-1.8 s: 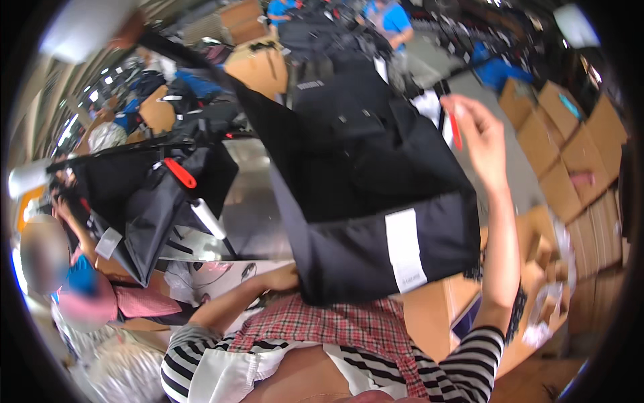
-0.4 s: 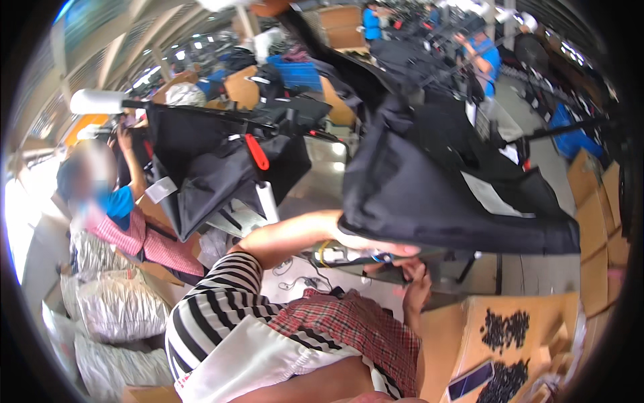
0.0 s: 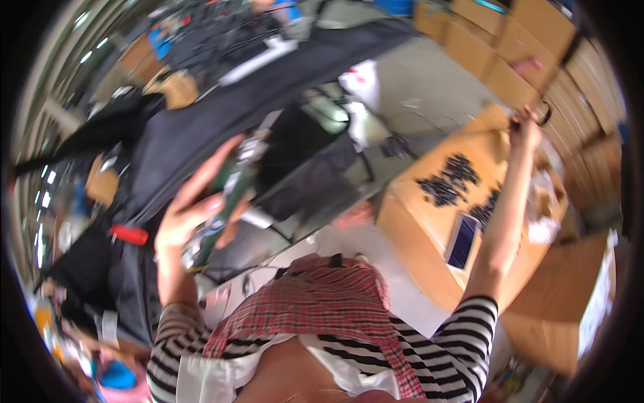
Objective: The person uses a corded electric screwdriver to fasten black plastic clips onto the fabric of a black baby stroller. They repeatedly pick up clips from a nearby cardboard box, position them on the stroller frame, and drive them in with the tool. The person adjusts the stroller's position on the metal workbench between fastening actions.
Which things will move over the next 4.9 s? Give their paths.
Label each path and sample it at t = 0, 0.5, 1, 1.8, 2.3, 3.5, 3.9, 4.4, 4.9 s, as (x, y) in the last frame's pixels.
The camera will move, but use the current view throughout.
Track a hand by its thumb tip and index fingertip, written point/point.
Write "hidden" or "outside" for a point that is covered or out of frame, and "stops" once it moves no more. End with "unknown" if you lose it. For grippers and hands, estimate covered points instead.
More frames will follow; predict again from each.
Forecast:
green corded electric screwdriver: (226, 201) (221, 188) (221, 189) (223, 191) (227, 187) (266, 312) (261, 318) (240, 300) (253, 250)
black baby stroller: (272, 131) (275, 110) (252, 114) (256, 113) (257, 108) (274, 147) (182, 214) (97, 274) (97, 274)
black baby stroller: hidden hidden hidden hidden hidden (150, 78) (150, 78) (150, 78) (221, 49)
left hand: (221, 202)/(237, 142) (210, 200)/(226, 139) (213, 201)/(227, 139) (214, 203)/(232, 139) (217, 199)/(234, 137) (282, 280)/(280, 260) (254, 290)/(248, 276) (234, 292)/(239, 285) (251, 245)/(256, 246)
right hand: (528, 109)/(522, 105) (554, 127)/(543, 120) (293, 110)/(302, 116) (310, 93)/(317, 90) (320, 84)/(332, 98) (397, 100)/(408, 97) (251, 147)/(249, 146) (186, 207)/(187, 198) (262, 18)/(268, 27)

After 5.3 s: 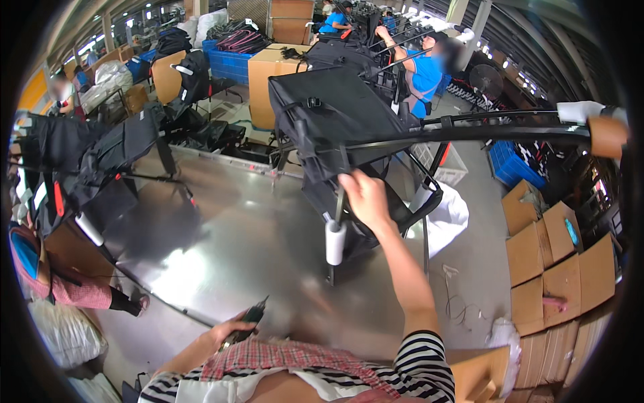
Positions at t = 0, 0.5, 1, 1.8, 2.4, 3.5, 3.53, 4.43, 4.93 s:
green corded electric screwdriver: (248, 322) (226, 358) (253, 379) (273, 393) outside (209, 338) (210, 333) (184, 279) (191, 290)
black baby stroller: (347, 141) (349, 243) (354, 237) (354, 237) (354, 237) (354, 237) (354, 237) (316, 217) (303, 219)
small black plastic clip: hidden hidden hidden hidden (394, 362) (267, 308) (268, 301) (219, 216) (220, 208)
left hand: (254, 327)/(257, 313) (236, 366)/(247, 349) (247, 378)/(252, 380) (271, 399)/(276, 384) outside/(287, 379) (190, 367)/(236, 313) (188, 362)/(237, 311) (158, 312)/(206, 251) (169, 327)/(216, 254)
right hand: (341, 178)/(346, 178) (311, 352)/(321, 340) (410, 402)/(415, 400) (420, 388)/(423, 385) (386, 366)/(393, 358) (275, 318)/(260, 301) (276, 316)/(265, 298) (304, 279)/(306, 274) (309, 255)/(306, 236)

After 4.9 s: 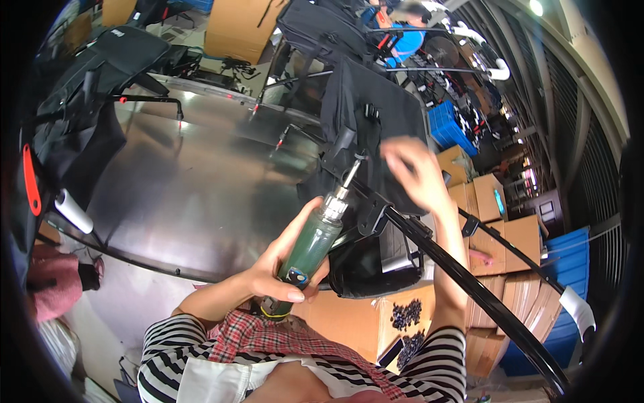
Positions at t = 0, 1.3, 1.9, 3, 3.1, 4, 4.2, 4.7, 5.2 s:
green corded electric screwdriver: (311, 247) (317, 387) (322, 373) (397, 394) (397, 395) outside outside outside (366, 400)
black baby stroller: (374, 166) (404, 302) (424, 336) (420, 311) (421, 308) (423, 301) (427, 295) (423, 286) (379, 263)
small black plastic clip: (360, 157) (412, 321) (425, 279) (513, 318) (513, 318) (519, 367) (521, 366) (525, 353) hidden
left hand: (306, 300)/(319, 201) outside/(316, 338) outside/(319, 304) outside/(423, 350) outside/(421, 349) outside/(436, 370) outside/(441, 372) outside/(444, 379) outside
right hand: (382, 197)/(374, 181) (509, 263)/(504, 262) (481, 345)/(509, 336) (509, 302)/(531, 285) (507, 301)/(530, 285) (511, 303)/(530, 289) (512, 310)/(535, 299) (509, 311)/(539, 295) (481, 307)/(483, 295)

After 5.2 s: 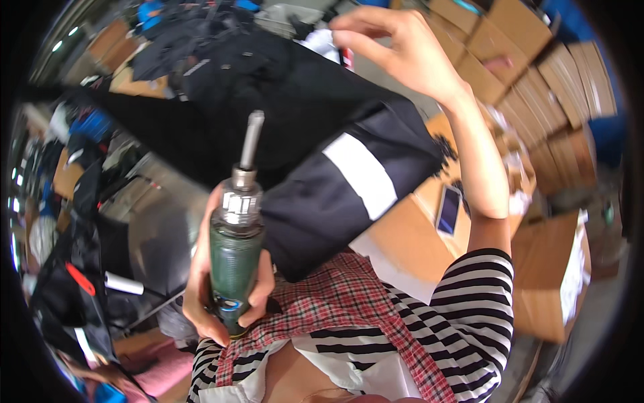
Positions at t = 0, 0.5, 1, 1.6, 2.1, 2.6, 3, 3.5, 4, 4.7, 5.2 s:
green corded electric screwdriver: (235, 257) (254, 231) (264, 227) (289, 240) (233, 253) (209, 257) (125, 233) (115, 221) (129, 209) (109, 189) (112, 133)
black baby stroller: (282, 136) (282, 136) (282, 136) (282, 136) (282, 136) (282, 136) (288, 111) (283, 82) (299, 115) (281, 113) (286, 114)
small black plastic clip: hidden hidden hidden (383, 103) (283, 107) (239, 127) (70, 114) (74, 123) (81, 115) (48, 102) (57, 61)
left hand: (208, 323)/(266, 284) (236, 303)/(279, 247) (248, 297)/(280, 226) (291, 319)/(286, 174) (249, 330)/(242, 185) (222, 325)/(217, 185) (126, 295)/(114, 161) (124, 266)/(114, 180) (137, 247)/(123, 171) (106, 209)/(90, 147) (126, 134)/(82, 107)
right hand: (350, 46)/(351, 37) (425, 176)/(426, 172) (417, 170)/(419, 168) (387, 117)/(387, 92) (297, 118)/(277, 97) (255, 133)/(228, 115) (194, 246)/(173, 228) (123, 167)/(142, 159) (160, 56)/(161, 50) (147, 81)/(153, 63) (156, 76)/(161, 63)

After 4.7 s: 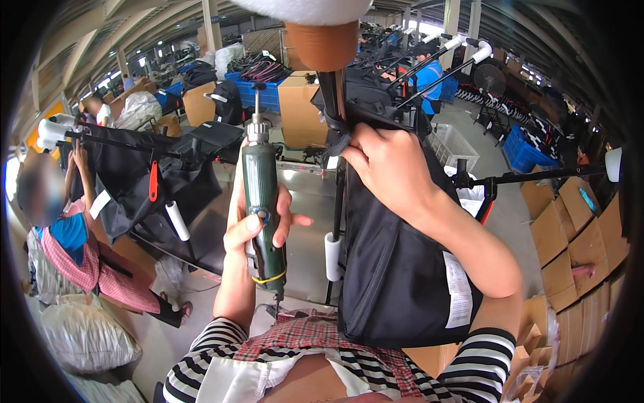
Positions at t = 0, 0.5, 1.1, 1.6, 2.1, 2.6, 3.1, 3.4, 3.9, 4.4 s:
green corded electric screwdriver: (263, 201) (296, 169) (290, 226) (311, 249) (317, 249) (316, 258) (344, 299) (361, 323) (390, 298) (423, 285)
black baby stroller: (397, 232) (401, 236) (402, 226) (405, 235) (402, 234) (405, 239) (383, 241) (375, 238) (359, 216) (369, 194)
small black plastic clip: (259, 86) (286, 62) (299, 120) (338, 156) (339, 153) (342, 148) hidden hidden hidden hidden
left hand: (256, 218)/(264, 152) (316, 191)/(277, 116) (311, 266)/(284, 173) (334, 291)/(311, 201) (339, 286)/(310, 199) (317, 284)/(327, 205) (327, 333)/(336, 318) (407, 322)/(426, 282) (397, 311)/(411, 263) (425, 310)/(438, 252)
right hand: (342, 153)/(354, 144) (356, 163)/(365, 157) (349, 153)/(350, 137) (353, 154)/(349, 135) (350, 155)/(351, 134) (352, 161)/(351, 134) (490, 271)/(484, 270) (496, 284)/(478, 281) (347, 289)/(366, 275) (388, 313)/(402, 301)

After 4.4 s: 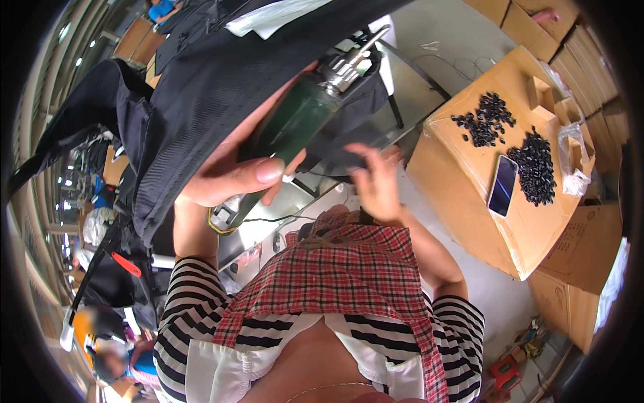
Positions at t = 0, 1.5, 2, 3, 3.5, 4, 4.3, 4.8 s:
green corded electric screwdriver: (290, 129) (296, 132) (301, 144) (290, 126) (280, 106) (285, 108) (295, 112) (270, 257)
black baby stroller: (241, 86) (273, 93) (281, 98) (289, 63) (266, 61) (259, 58) (273, 62) (293, 105)
left hand: (287, 170)/(297, 73) (306, 177)/(316, 66) (291, 176)/(306, 86) (282, 156)/(293, 66) (273, 135)/(301, 47) (282, 140)/(299, 48) (286, 150)/(303, 67) (317, 223)/(321, 186)
right hand: (348, 170)/(351, 147) (350, 201)/(358, 183) (408, 128)/(398, 123) (608, 159)/(609, 158) (458, 50)/(453, 36) (349, 15)/(362, 20) (367, 22)/(384, 13) (484, 60)/(490, 58)

